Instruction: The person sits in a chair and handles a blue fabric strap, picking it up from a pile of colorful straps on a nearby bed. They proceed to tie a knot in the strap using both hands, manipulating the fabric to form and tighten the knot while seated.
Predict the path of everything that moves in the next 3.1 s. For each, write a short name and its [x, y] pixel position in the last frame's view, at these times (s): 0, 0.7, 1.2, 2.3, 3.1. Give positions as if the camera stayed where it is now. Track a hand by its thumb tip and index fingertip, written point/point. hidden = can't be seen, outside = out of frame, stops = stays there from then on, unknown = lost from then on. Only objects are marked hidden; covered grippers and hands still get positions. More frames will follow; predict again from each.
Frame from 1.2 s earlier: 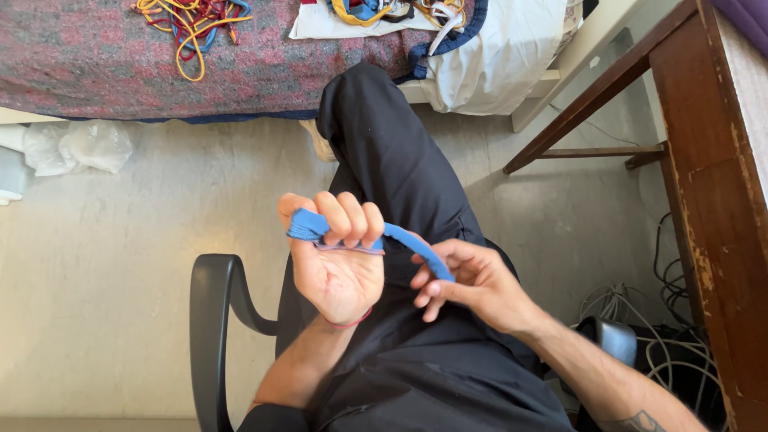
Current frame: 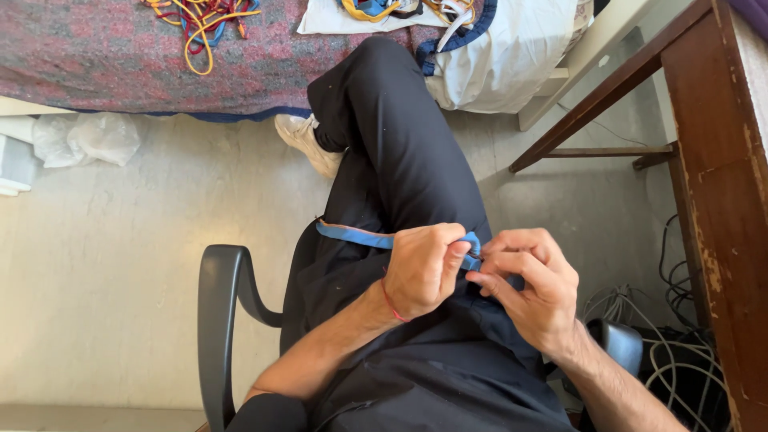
blue fabric strap: [470, 250] [474, 262] [478, 244] [505, 265] [494, 270]
left hand: [460, 245]/[464, 239] [460, 255]/[464, 252] [462, 231]/[474, 232] [500, 265]/[505, 252] [492, 270]/[493, 219]
right hand: [473, 273]/[481, 270] [477, 282]/[478, 271] [527, 268]/[531, 260] [544, 270]/[523, 266] [498, 275]/[489, 256]

